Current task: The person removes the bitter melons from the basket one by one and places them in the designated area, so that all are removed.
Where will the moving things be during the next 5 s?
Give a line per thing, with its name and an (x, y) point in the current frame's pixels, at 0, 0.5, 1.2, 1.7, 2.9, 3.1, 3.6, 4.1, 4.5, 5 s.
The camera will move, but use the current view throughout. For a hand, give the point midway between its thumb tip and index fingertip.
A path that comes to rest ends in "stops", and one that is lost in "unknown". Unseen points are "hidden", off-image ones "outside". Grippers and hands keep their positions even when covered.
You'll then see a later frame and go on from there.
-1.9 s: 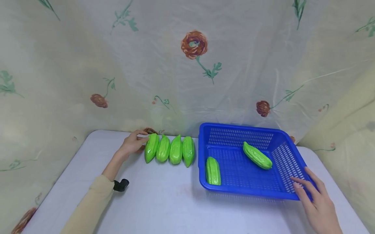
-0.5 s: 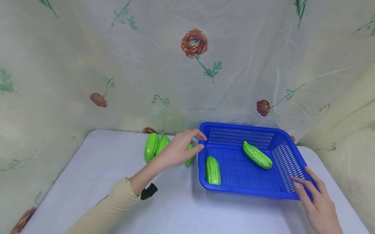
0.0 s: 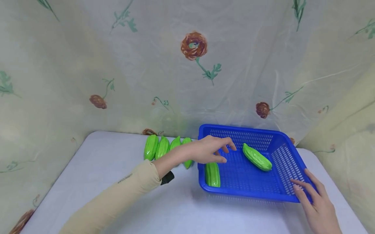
green bitter melon: (213, 174) (213, 174) (213, 174) (213, 174) (217, 168) (218, 165) (214, 158) (167, 141) (140, 144) (138, 151)
left hand: (232, 154) (239, 158) (240, 164) (224, 169) (222, 161) (223, 158) (216, 151) (172, 135) (145, 136) (143, 140)

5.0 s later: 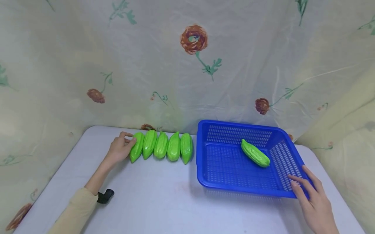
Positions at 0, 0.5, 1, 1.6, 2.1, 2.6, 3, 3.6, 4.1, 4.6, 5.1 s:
left hand: (142, 136) (142, 134) (143, 134) (162, 124) (196, 125) (229, 124) (254, 124) (263, 136) (260, 145) (255, 148) (257, 150)

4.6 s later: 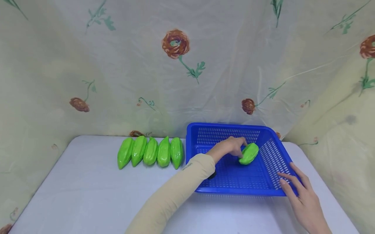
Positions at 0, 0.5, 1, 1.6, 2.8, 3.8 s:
green bitter melon: (249, 153) (250, 154) (249, 150) (225, 136) (120, 141) (113, 149)
left hand: (245, 148) (247, 149) (245, 144) (220, 134) (122, 142) (114, 149)

